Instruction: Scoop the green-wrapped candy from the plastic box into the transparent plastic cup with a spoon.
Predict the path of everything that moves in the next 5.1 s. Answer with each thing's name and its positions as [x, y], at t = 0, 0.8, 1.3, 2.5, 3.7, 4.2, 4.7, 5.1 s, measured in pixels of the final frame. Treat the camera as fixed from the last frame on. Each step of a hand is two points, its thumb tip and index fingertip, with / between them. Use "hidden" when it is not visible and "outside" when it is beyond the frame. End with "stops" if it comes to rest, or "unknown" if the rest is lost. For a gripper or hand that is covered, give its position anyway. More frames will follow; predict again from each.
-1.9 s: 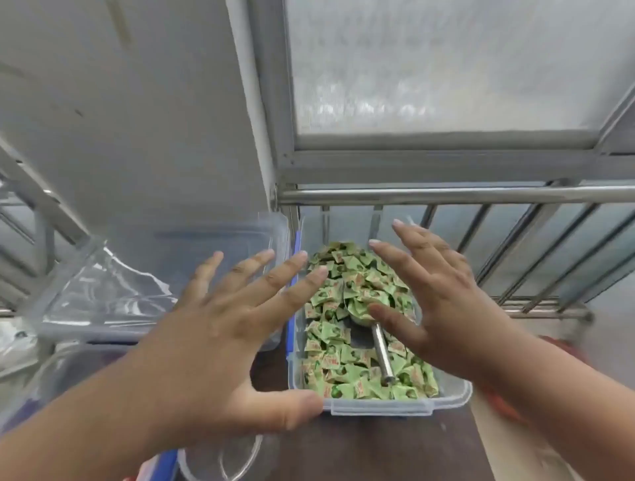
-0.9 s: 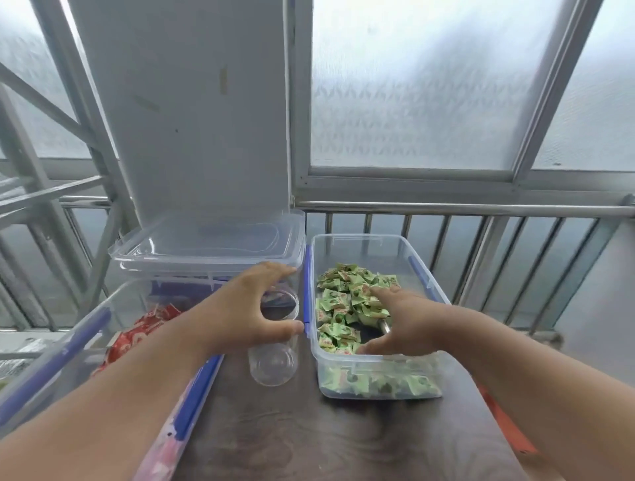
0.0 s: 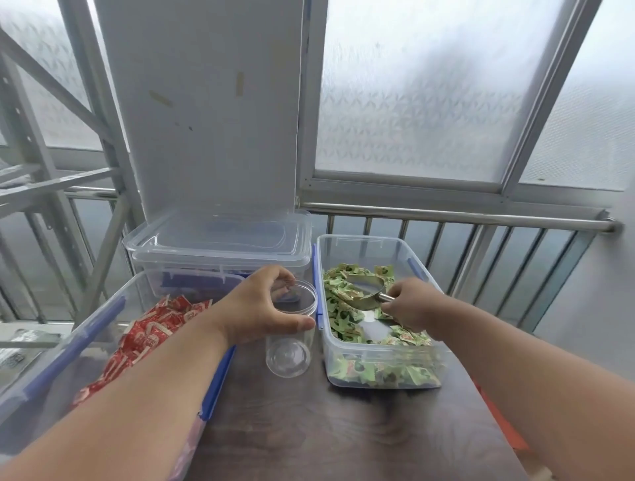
metal scoop: [361, 293] [375, 278] [365, 256] [356, 289] [369, 252] [339, 262] [374, 253] [358, 302]
left hand: [311, 324]/[296, 279] [313, 322]/[295, 269] [313, 321]/[294, 268] [313, 322]/[300, 277] [315, 322]/[292, 261] [313, 320]/[290, 275] stops
right hand: [386, 307]/[390, 312] [402, 294]/[398, 298] [402, 267]/[390, 260] [373, 288]/[388, 302] [397, 257]/[402, 277] [350, 237]/[376, 248] [387, 246]/[403, 260] [365, 298]/[396, 310]

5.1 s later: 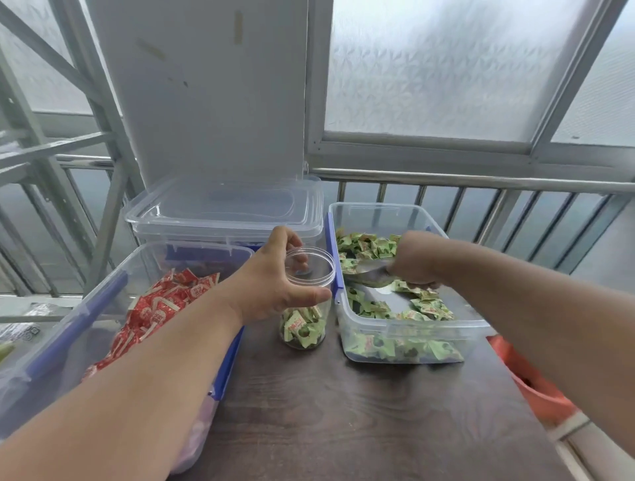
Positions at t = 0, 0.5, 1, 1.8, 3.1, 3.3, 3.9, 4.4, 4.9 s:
metal scoop: [371, 274] [362, 250] [390, 258] [365, 242] [379, 286] [367, 272] [358, 249] [364, 255] [384, 236]
right hand: [383, 270]/[418, 283] [376, 283]/[379, 282] [417, 269]/[416, 270] [405, 239]/[423, 259] [405, 277]/[427, 293] [393, 266]/[399, 284] [377, 265]/[380, 271] [391, 270]/[389, 278] [427, 244]/[436, 269]

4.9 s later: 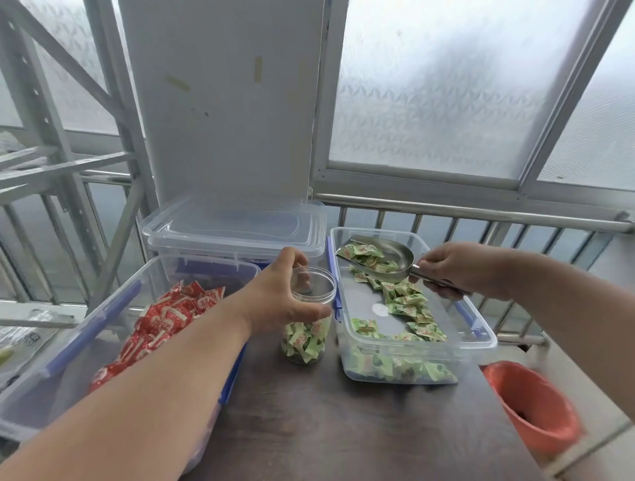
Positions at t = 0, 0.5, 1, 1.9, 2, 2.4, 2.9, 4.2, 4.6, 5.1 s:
metal scoop: [381, 259] [344, 258] [345, 248] [390, 306] [403, 288] [403, 275] [403, 320] [364, 274] [392, 258] [397, 261]
right hand: [420, 268]/[428, 291] [393, 237]/[393, 249] [386, 226]/[384, 237] [426, 299]/[435, 305] [430, 283]/[430, 279] [435, 280]/[431, 281] [436, 284]/[453, 302] [394, 305]/[387, 307] [420, 269]/[424, 287] [432, 260]/[444, 285]

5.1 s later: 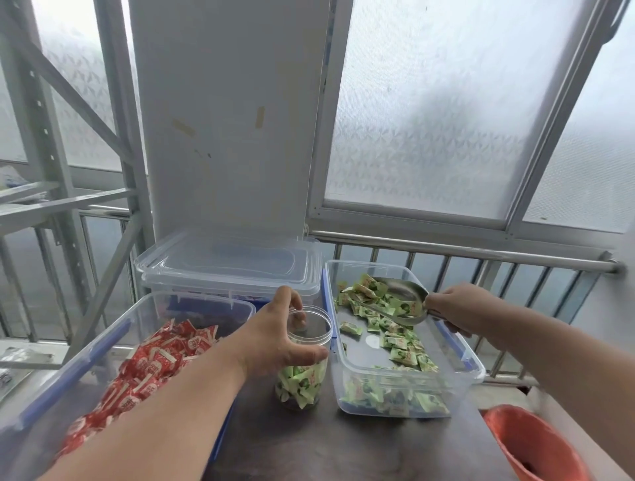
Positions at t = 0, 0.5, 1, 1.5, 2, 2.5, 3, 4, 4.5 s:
metal scoop: [393, 300] [354, 297] [357, 285] [381, 312] [390, 314] [398, 337] [353, 306] [365, 281] [360, 271]
left hand: [328, 352]/[303, 312] [327, 352]/[305, 289] [325, 352]/[302, 314] [327, 353]/[305, 304] [327, 350]/[306, 303] [327, 351]/[306, 304] [326, 352]/[305, 305] [329, 352]/[303, 294] [329, 354]/[305, 303]
right hand: [428, 300]/[440, 326] [374, 273]/[404, 283] [376, 258]/[410, 265] [418, 307]/[430, 323] [416, 334]/[412, 335] [432, 322]/[434, 333] [375, 328]/[375, 322] [413, 289]/[414, 310] [410, 273]/[407, 280]

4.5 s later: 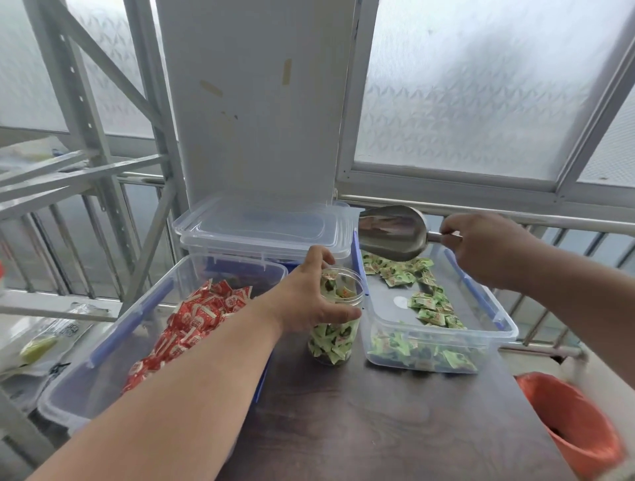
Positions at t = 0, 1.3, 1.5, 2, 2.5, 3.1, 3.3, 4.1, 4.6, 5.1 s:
metal scoop: [394, 233] [400, 262] [399, 240] [370, 246] [438, 257] [389, 279] [390, 286] [392, 254] [394, 236] [444, 282]
left hand: [361, 314]/[337, 265] [358, 309]/[337, 261] [360, 310]/[337, 254] [359, 309]/[336, 252] [357, 310]/[334, 266] [357, 313]/[344, 267] [358, 313]/[345, 267] [360, 313]/[338, 263] [359, 313]/[338, 268] [359, 313]/[351, 279]
right hand: [448, 236]/[445, 243] [433, 277]/[422, 290] [444, 254]/[438, 274] [426, 237]/[435, 247] [464, 272]/[461, 271] [420, 297]/[416, 301] [426, 300]/[419, 313] [432, 245]/[456, 267] [430, 216]/[466, 228] [481, 293]/[472, 295]

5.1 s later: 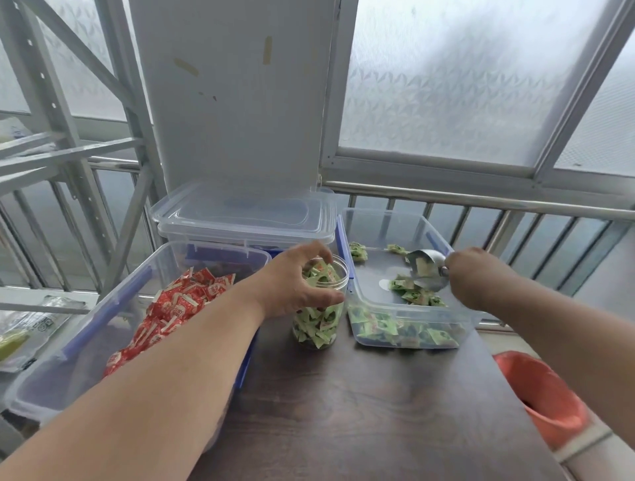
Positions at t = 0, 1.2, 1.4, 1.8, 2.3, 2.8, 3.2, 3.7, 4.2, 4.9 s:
metal scoop: [427, 266] [376, 227] [368, 227] [390, 277] [366, 248] [385, 248] [381, 234] [353, 244] [366, 240] [370, 236]
left hand: [343, 297]/[335, 264] [342, 297]/[321, 248] [343, 297]/[321, 245] [340, 296]/[322, 268] [342, 294]/[321, 247] [344, 296]/[321, 248] [345, 297]/[320, 245] [341, 272]/[323, 239] [323, 264]/[340, 267] [322, 266]/[350, 256]
right hand: [462, 275]/[453, 277] [438, 236]/[422, 240] [433, 223]/[415, 229] [428, 270]/[426, 279] [384, 278]/[386, 282] [421, 265]/[415, 273] [414, 227]/[435, 252] [377, 221]/[410, 228] [388, 217]/[421, 224] [387, 213]/[426, 214]

